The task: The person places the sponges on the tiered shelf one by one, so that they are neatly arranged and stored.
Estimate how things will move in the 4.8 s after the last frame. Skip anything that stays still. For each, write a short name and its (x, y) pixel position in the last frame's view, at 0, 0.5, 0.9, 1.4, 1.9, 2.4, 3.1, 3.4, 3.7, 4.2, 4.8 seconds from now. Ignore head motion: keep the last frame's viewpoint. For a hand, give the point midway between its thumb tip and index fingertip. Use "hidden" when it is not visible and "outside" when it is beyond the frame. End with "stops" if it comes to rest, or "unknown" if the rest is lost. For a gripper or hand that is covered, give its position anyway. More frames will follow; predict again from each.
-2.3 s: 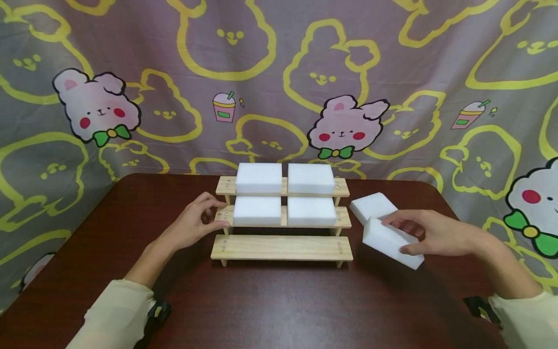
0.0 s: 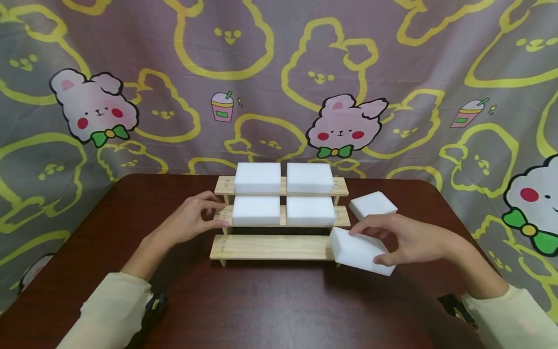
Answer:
white rectangular sponge: (362, 251) (343, 251) (333, 249) (320, 253) (307, 254) (300, 255) (288, 255) (282, 254) (276, 255) (266, 253) (261, 253)
right hand: (361, 250) (344, 252) (335, 250) (323, 253) (310, 257) (304, 259) (291, 258) (286, 259) (281, 260) (272, 259) (266, 258)

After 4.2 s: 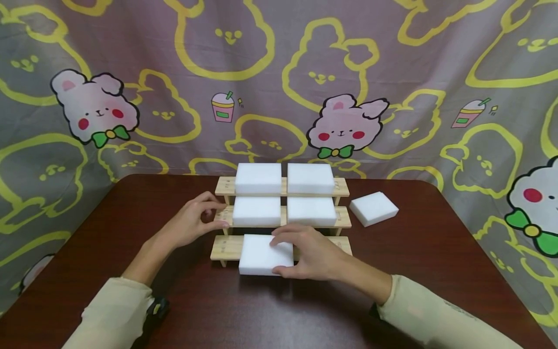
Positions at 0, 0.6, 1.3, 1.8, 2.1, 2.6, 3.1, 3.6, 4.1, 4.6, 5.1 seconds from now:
white rectangular sponge: (267, 254) (262, 254) (262, 254) (262, 254) (262, 254) (262, 253) (261, 253) (258, 248) (255, 245) stops

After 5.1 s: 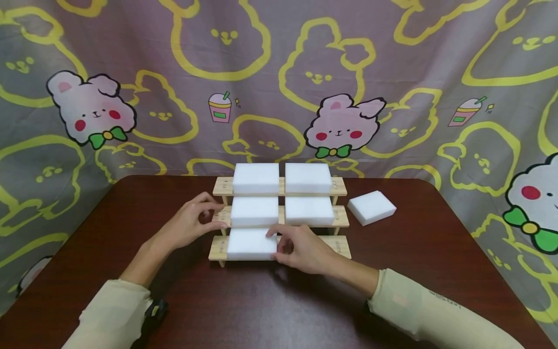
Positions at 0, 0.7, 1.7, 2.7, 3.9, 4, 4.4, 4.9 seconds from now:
right hand: (270, 249) (270, 249) (321, 234) (367, 202) (381, 205) (380, 206) (380, 216) (380, 213)

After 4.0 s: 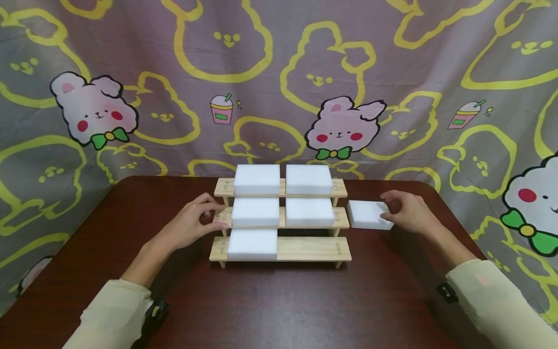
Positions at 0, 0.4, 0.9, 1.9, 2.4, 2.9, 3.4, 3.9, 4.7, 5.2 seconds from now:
white rectangular sponge: (371, 214) (370, 214) (371, 213) (375, 198) (375, 195) (378, 193) (381, 187) (374, 187) (362, 201) (351, 215)
right hand: (381, 208) (380, 217) (381, 215) (389, 205) (389, 202) (392, 200) (397, 193) (387, 196) (376, 209) (366, 222)

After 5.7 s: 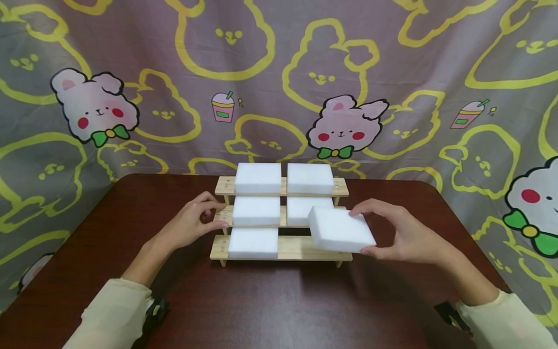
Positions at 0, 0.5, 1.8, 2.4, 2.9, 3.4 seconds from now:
white rectangular sponge: (342, 230) (331, 241) (314, 251) (314, 252) (314, 250) (313, 246)
right hand: (357, 236) (345, 245) (327, 256) (327, 257) (328, 257) (328, 251)

